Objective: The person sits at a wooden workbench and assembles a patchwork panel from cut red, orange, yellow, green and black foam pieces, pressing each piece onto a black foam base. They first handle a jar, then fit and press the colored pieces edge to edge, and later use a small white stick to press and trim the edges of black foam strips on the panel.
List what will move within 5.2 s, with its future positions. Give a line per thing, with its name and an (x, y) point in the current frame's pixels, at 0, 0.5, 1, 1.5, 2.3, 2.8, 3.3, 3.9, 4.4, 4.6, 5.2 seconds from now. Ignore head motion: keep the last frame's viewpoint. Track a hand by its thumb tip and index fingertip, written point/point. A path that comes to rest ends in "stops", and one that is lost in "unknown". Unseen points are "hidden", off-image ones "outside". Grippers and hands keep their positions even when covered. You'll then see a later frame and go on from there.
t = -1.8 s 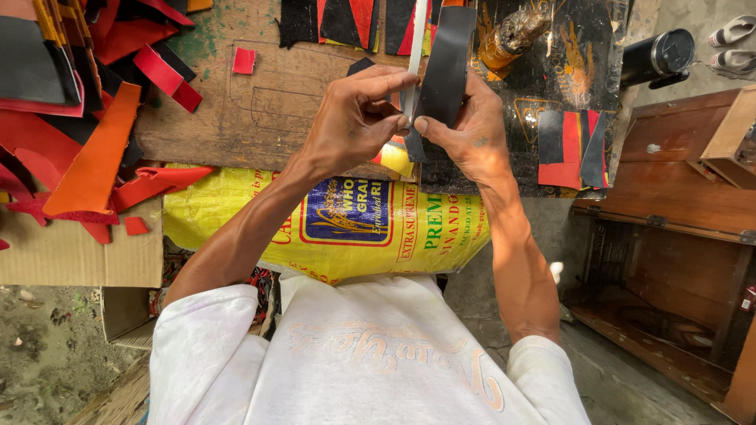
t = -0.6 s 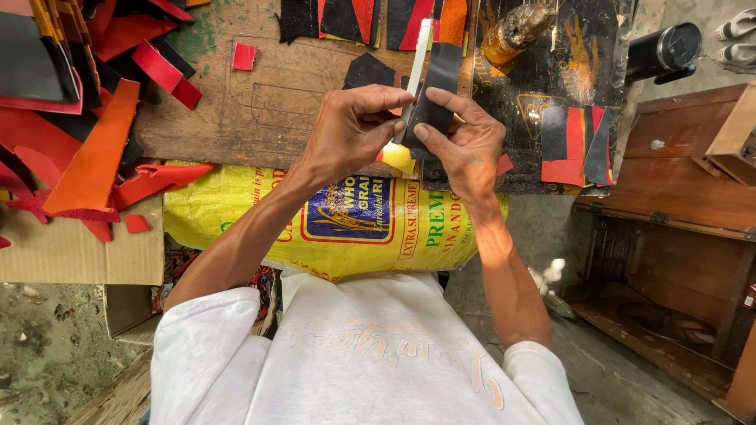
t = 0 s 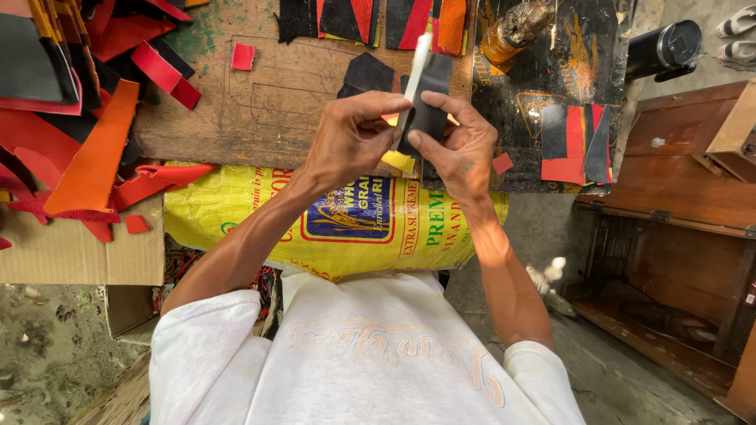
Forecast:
black foam strip: (428, 106) (422, 123) (419, 123) (420, 131) (418, 132) (417, 128) (415, 121) (412, 130) (403, 144) (405, 141) (403, 152)
thin white stick: (411, 87) (400, 108) (398, 108) (397, 120) (397, 120) (396, 118) (393, 108) (391, 118) (383, 135) (385, 136) (384, 145)
left hand: (396, 132)/(412, 102) (396, 138)/(406, 114) (394, 136)/(403, 112) (394, 142)/(402, 115) (394, 135)/(401, 110) (394, 132)/(400, 106) (395, 119)/(401, 88) (392, 126)/(397, 93) (387, 139)/(395, 106) (386, 136)/(394, 110) (386, 138)/(393, 115)
right hand: (413, 134)/(426, 96) (412, 147)/(425, 114) (408, 146)/(420, 113) (411, 149)/(422, 119) (408, 141)/(424, 109) (405, 137)/(421, 106) (408, 131)/(422, 95) (405, 135)/(417, 100) (397, 147)/(407, 111) (402, 141)/(409, 112) (402, 148)/(411, 116)

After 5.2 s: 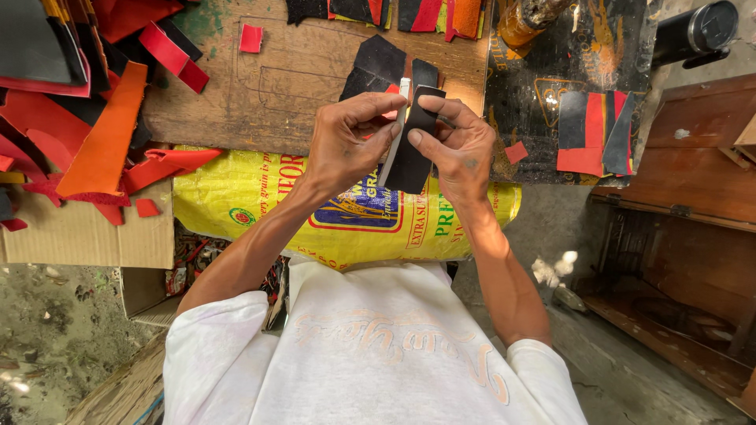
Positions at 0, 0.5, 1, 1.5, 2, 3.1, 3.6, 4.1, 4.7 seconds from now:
black foam strip: (415, 141) (411, 148) (406, 156) (404, 155) stops
thin white stick: (396, 132) (392, 141) (392, 147) (390, 152) stops
left hand: (397, 126)/(405, 101) (396, 131)/(402, 107) (395, 134)/(401, 116) (394, 137)/(404, 117) (395, 133)/(401, 117) (393, 136)/(400, 122) (390, 124)/(381, 106) (391, 127)/(381, 110) (390, 127)/(386, 112)
right hand: (414, 136)/(424, 103) (411, 140)/(420, 111) (414, 141)/(422, 118) (407, 145)/(413, 123) (407, 145)/(418, 122) (404, 143)/(411, 120) (411, 132)/(419, 110) stops

